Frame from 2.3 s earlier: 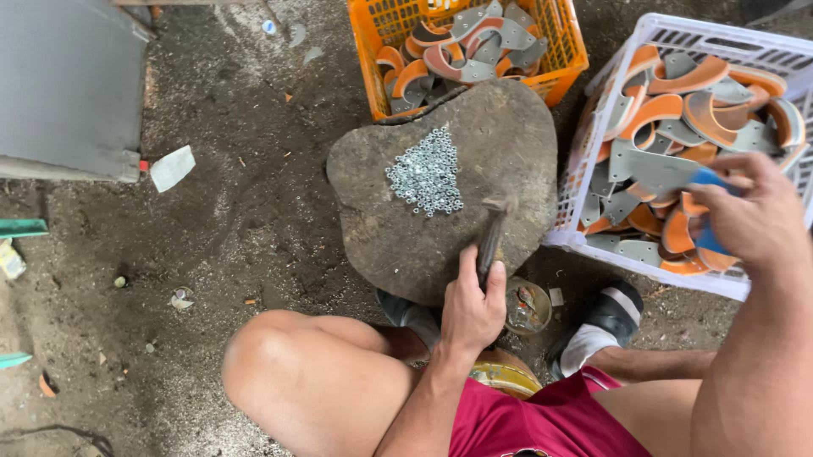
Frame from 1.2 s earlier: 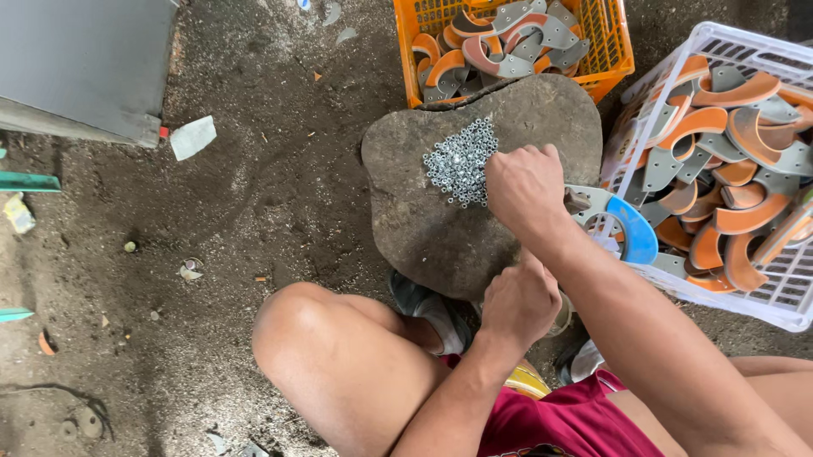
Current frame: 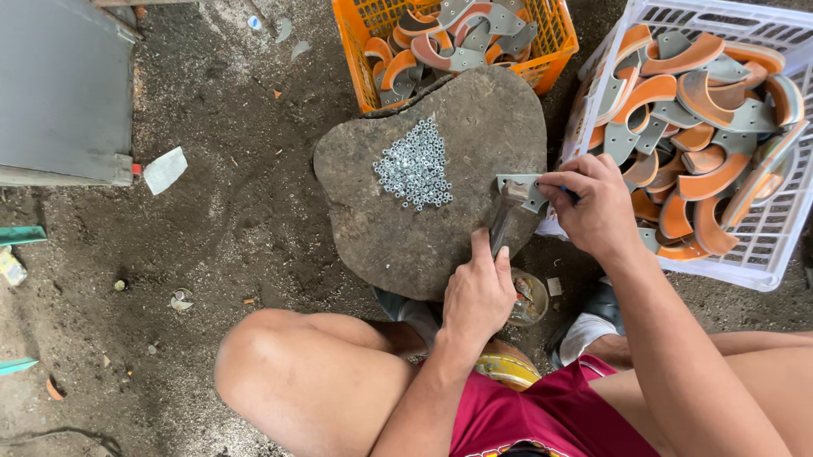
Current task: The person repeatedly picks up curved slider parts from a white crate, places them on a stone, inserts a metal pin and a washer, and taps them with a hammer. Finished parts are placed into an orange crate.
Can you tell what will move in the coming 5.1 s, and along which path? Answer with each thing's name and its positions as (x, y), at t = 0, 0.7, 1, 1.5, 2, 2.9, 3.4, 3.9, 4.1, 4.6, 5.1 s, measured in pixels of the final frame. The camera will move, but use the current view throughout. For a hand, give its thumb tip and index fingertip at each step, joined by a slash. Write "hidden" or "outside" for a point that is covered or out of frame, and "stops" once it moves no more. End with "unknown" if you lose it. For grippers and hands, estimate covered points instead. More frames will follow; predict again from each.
hammer: (503, 216) (504, 215) (533, 233) (547, 221) (511, 220) (521, 200) (506, 218) (505, 218) (504, 217) (508, 214) (499, 209)
left hand: (505, 252)/(486, 229) (507, 247)/(489, 226) (538, 271)/(524, 254) (542, 252)/(522, 236) (508, 253)/(484, 244) (511, 272)/(506, 273) (505, 251)/(482, 249) (506, 251)/(482, 245) (505, 252)/(482, 247) (510, 250)/(490, 248) (501, 248)/(482, 243)
right hand: (548, 193)/(542, 181) (557, 195)/(560, 189) (558, 191)/(567, 174) (560, 193)/(566, 174) (557, 178)/(566, 161) (443, 207)/(445, 202) (543, 214)/(540, 204) (550, 216)/(536, 201) (561, 198)/(565, 174) (559, 194)/(557, 169) (562, 193)/(557, 167)

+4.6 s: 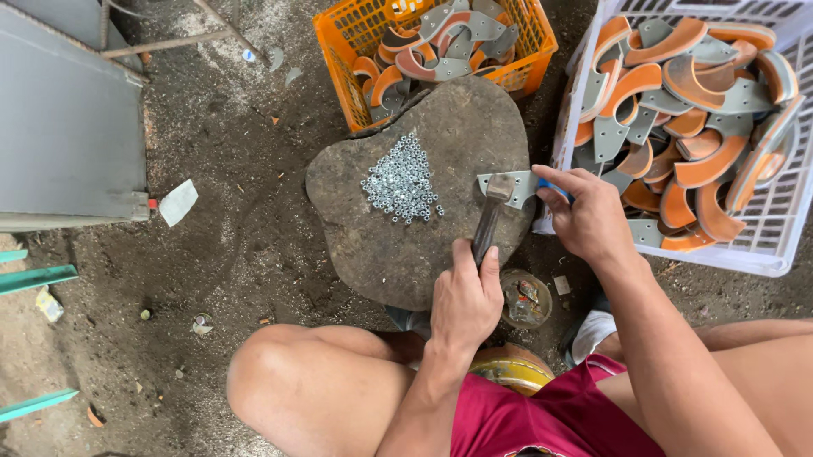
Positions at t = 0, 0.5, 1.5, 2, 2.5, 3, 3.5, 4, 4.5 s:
hammer: (490, 216) (482, 212) (503, 222) (512, 205) (504, 223) (503, 223) (503, 226) (496, 225) (484, 216)
blue curved slider with metal plate: (535, 184) (536, 181) (519, 192) (519, 192) (539, 204) (545, 197) (549, 199) (537, 191) (543, 196)
left hand: (495, 251)/(477, 250) (486, 250)/(469, 246) (502, 257)/(482, 260) (506, 278)/(502, 283) (502, 257)/(481, 264) (501, 258)/(480, 265) (500, 260)/(479, 263) (494, 256)/(476, 255) (487, 242)/(466, 240)
right hand: (542, 192)/(537, 167) (544, 191)/(537, 165) (504, 164)/(499, 151) (442, 201)/(447, 204) (491, 185)/(491, 177) (499, 190)/(503, 180) (500, 187)/(502, 177) (528, 196)/(552, 193) (533, 200)/(560, 194)

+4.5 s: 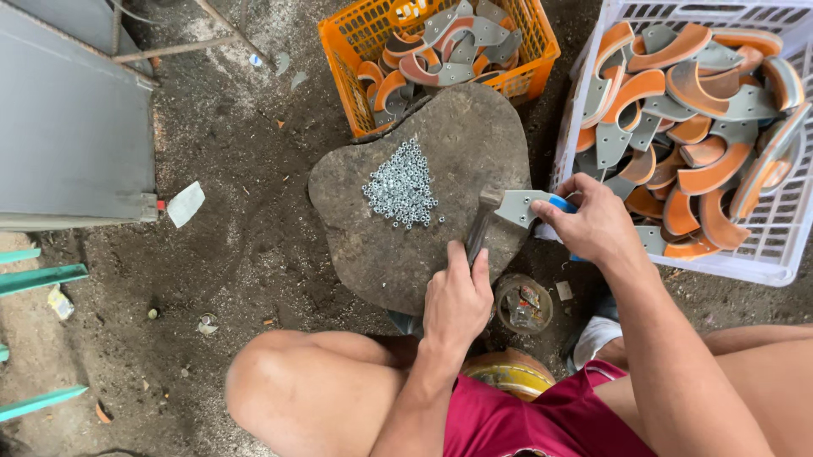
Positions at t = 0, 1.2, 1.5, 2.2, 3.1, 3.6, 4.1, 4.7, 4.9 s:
hammer: (483, 222) (492, 223) (470, 229) (467, 244) (474, 256) (469, 229) (487, 223) (495, 201) (486, 218)
blue curved slider with metal plate: (542, 202) (543, 199) (542, 201) (424, 58) stops
orange curved slider with metal plate: hidden hidden hidden hidden (704, 161) (536, 191) (514, 197) (504, 195) (504, 195)
left hand: (485, 248)/(465, 246) (488, 251)/(471, 242) (477, 262)/(464, 257) (475, 271)/(462, 270) (478, 284)/(460, 284) (471, 264)/(464, 251) (489, 261)/(472, 246) (499, 271)/(487, 248) (489, 259)/(470, 248)
right hand: (532, 206)/(560, 200) (532, 207)/(559, 200) (533, 207)/(559, 197) (651, 178)/(694, 158) (684, 172)/(712, 180) (561, 193)/(553, 188) (526, 187)/(523, 172) (427, 228)/(426, 222) (512, 177)/(511, 167)

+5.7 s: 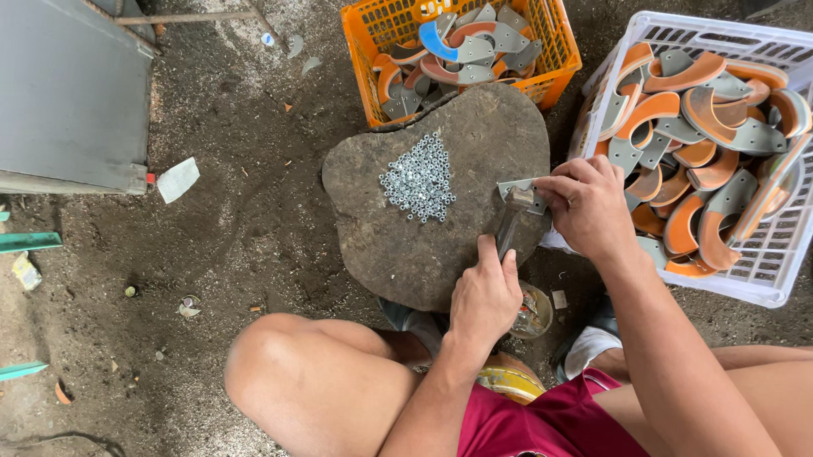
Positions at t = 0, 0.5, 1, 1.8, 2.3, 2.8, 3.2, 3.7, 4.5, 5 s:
hammer: (511, 220) (511, 221) (518, 219) (529, 207) (511, 215) (526, 198) (508, 220) (506, 218) (506, 220) (551, 226)
orange curved slider with metal plate: (541, 189) (541, 191) (560, 193) (565, 188) (539, 190) (538, 192) (538, 192) (551, 188) (559, 188) (574, 190)
left hand: (512, 253)/(493, 244) (513, 254)/(494, 245) (519, 253)/(501, 233) (529, 231)/(506, 227) (512, 250)/(488, 251) (511, 276)/(506, 281) (507, 253)/(486, 249) (507, 249)/(483, 243) (508, 248)/(487, 247) (541, 256)/(524, 243)
right hand: (546, 197)/(539, 185) (550, 196)/(541, 181) (568, 197)/(564, 177) (573, 195)/(566, 172) (538, 172)/(537, 156) (462, 207)/(461, 203) (548, 190)/(551, 180) (545, 213)/(540, 201) (565, 199)/(570, 173) (578, 205)/(571, 175)

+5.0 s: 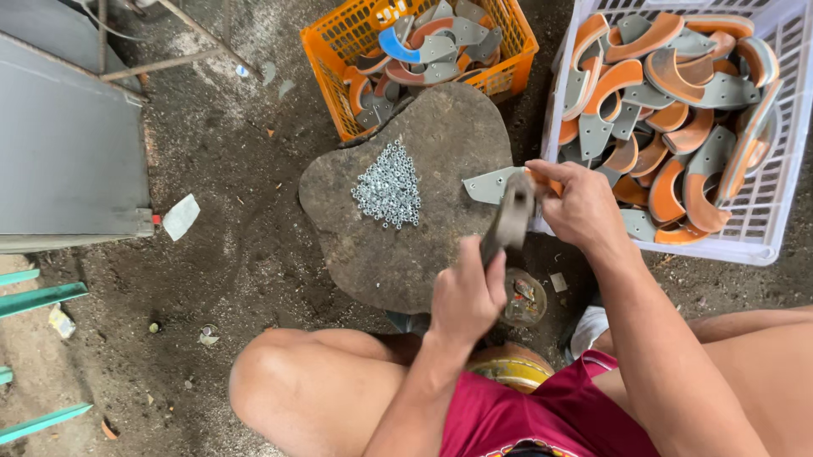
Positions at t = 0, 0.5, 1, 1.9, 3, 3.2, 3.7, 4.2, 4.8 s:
hammer: (508, 220) (491, 216) (505, 213) (481, 232) stops
orange curved slider with metal plate: (533, 180) (525, 181) (530, 178) (523, 185) (514, 191) (524, 194) (531, 195) (518, 204) (508, 200)
left hand: (502, 250)/(485, 240) (494, 245)/(474, 240) (503, 246)/(486, 245) (481, 262)/(461, 260) (482, 262)/(464, 269) stops
right hand: (541, 194)/(530, 166) (534, 190)/(532, 166) (539, 189)/(532, 165) (531, 196)/(531, 173) (467, 181)/(468, 173) (478, 189)/(477, 182) (486, 180)/(485, 172) (486, 195)/(472, 187) (476, 180)/(471, 175)

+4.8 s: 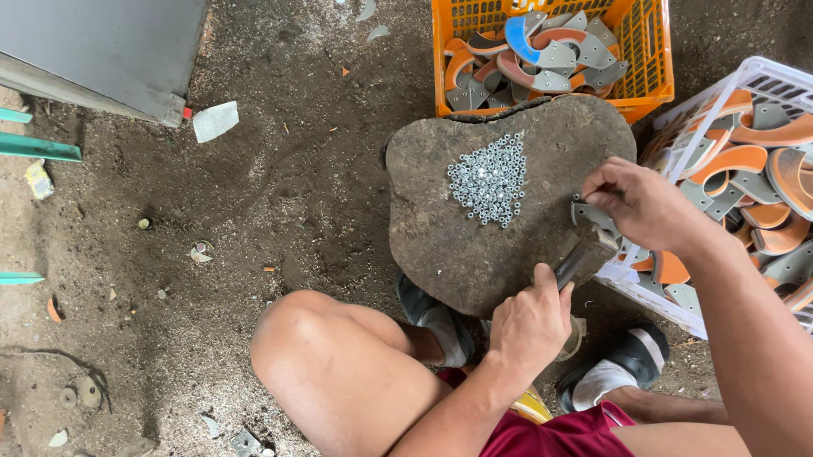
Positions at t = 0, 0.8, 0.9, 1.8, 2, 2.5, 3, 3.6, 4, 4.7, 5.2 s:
hammer: (583, 254) (582, 254) (582, 254) (573, 251) (574, 252) (612, 242) (601, 239) (570, 224) (550, 275) (544, 285) (546, 251)
orange curved slider with metal plate: (622, 232) (628, 236) (630, 237) (625, 217) (630, 219) (656, 229) (649, 227) (649, 233) (670, 156) (587, 29) (587, 29)
orange curved slider with metal plate: (686, 298) (686, 298) (686, 298) (686, 298) (686, 298) (686, 298) (686, 298) (686, 298) (682, 299) (674, 299) (646, 223)
left hand: (570, 286)/(544, 284) (570, 287)/(543, 286) (570, 288)/(543, 285) (564, 283)/(538, 275) (566, 282)/(540, 276) (606, 286)/(583, 267) (595, 265)/(573, 253) (570, 255)/(548, 252) (553, 307)/(536, 303) (550, 313)/(533, 304) (549, 291)/(536, 292)
right hand: (591, 199)/(586, 192) (591, 202)/(577, 195) (593, 200)/(585, 194) (621, 213)/(629, 194) (614, 221)/(627, 219) (626, 228)/(643, 228) (622, 233)/(640, 231) (625, 232)/(641, 231) (673, 148)/(669, 143) (694, 274)/(737, 268) (701, 229)/(684, 234)

